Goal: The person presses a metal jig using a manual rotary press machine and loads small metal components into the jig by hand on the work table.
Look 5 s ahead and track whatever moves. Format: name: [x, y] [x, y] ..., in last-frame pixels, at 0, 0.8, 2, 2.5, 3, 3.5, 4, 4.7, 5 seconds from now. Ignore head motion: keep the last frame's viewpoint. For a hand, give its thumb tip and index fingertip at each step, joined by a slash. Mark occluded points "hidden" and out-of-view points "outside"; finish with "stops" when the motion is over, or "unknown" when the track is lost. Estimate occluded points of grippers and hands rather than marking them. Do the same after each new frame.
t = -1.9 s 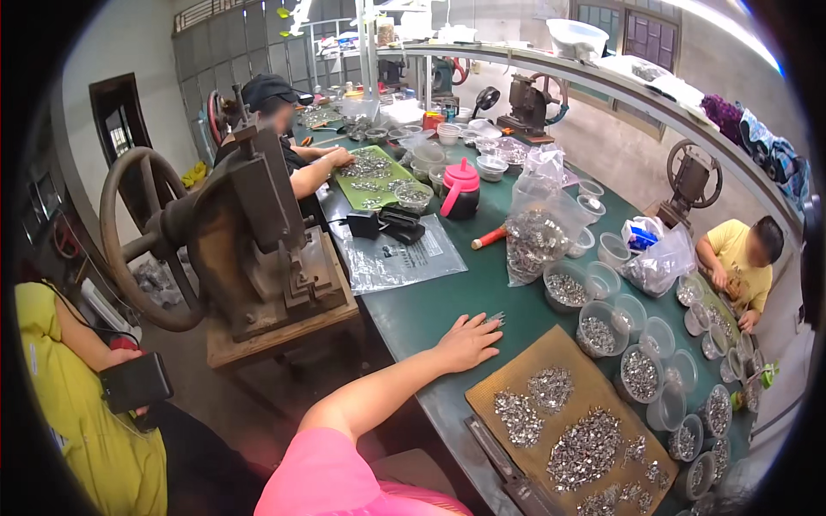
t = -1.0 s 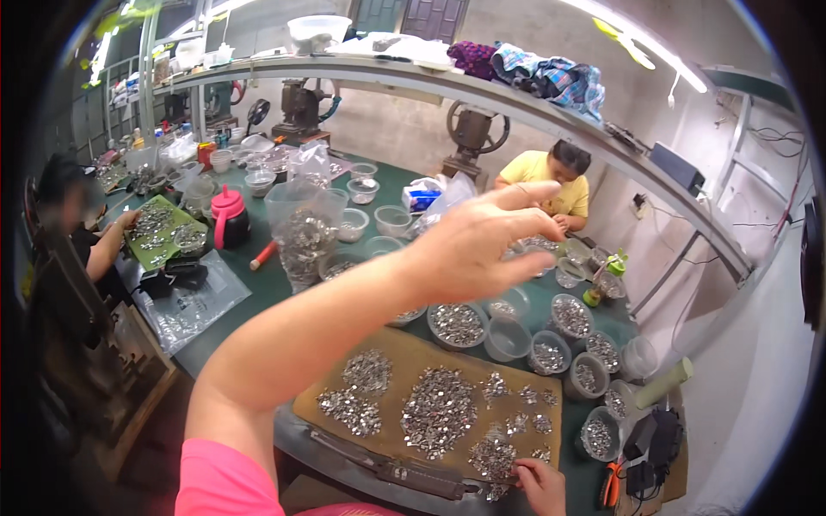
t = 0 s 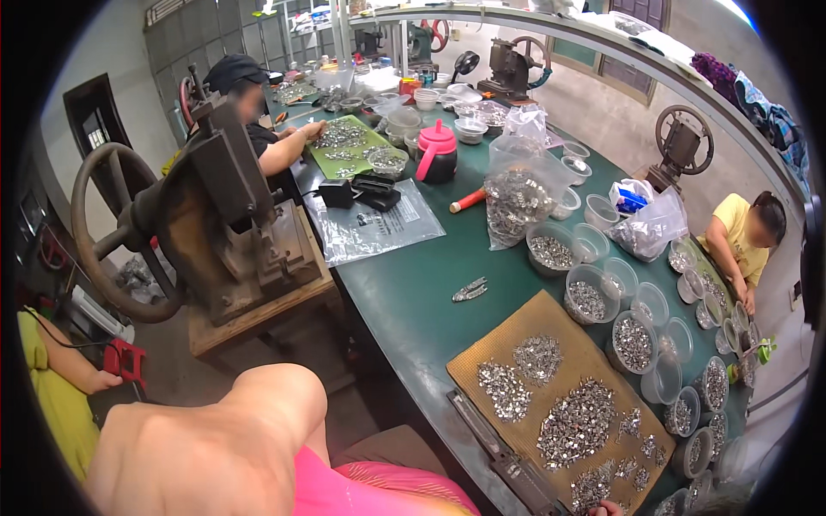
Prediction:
right hand: [600, 512]/[598, 506] [595, 515]/[594, 507] outside outside/[561, 515] outside outside outside [577, 515]/[583, 515] [612, 448]/[616, 436]

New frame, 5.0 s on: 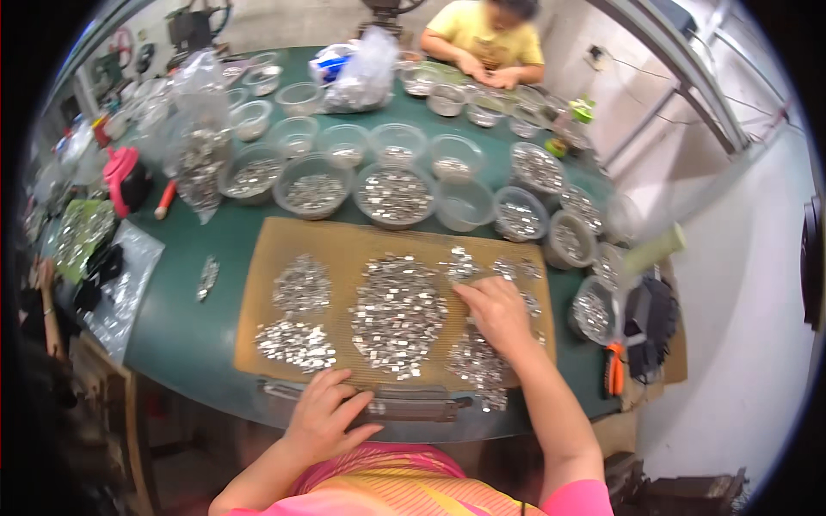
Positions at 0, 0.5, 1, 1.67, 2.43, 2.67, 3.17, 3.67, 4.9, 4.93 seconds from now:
left hand: [377, 427]/[372, 397] [347, 396]/[344, 382] [304, 331]/[301, 320] [336, 382]/[337, 375] [311, 370]/[310, 362] [294, 361]/[291, 352] [330, 368]/[335, 357] [325, 363]/[332, 347] [328, 369]/[333, 363] [328, 370]/[332, 363]
right hand: [472, 302]/[465, 289] [477, 304]/[478, 300] [465, 391]/[466, 384] [464, 292]/[463, 290] [502, 328]/[507, 326] [511, 330]/[515, 329] [512, 332]/[515, 328] [512, 334]/[513, 331] [453, 414]/[452, 409] [452, 414]/[452, 408]

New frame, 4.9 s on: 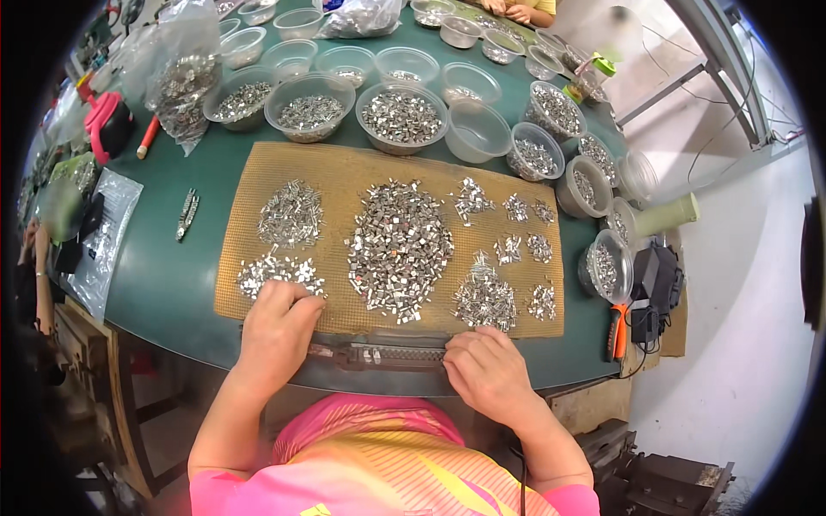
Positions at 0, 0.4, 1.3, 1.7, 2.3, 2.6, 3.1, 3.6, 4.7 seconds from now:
small silver metal piece: hidden hidden hidden hidden hidden [540, 318] [543, 318] [448, 355] hidden
left hand: [314, 312]/[318, 305] [306, 308]/[312, 298] [304, 316]/[310, 310] [304, 309]/[309, 304] [331, 334]/[330, 328] [369, 361]/[368, 353] [373, 366]/[377, 357] [379, 365]/[382, 349] [365, 364]/[369, 347]
right hand: [450, 364]/[451, 358] [452, 362]/[451, 355] [537, 335]/[540, 329] [535, 326]/[539, 321] [536, 324]/[541, 317] [541, 324]/[547, 320] [546, 323]/[550, 322] [455, 363]/[459, 356] [533, 328]/[538, 322]

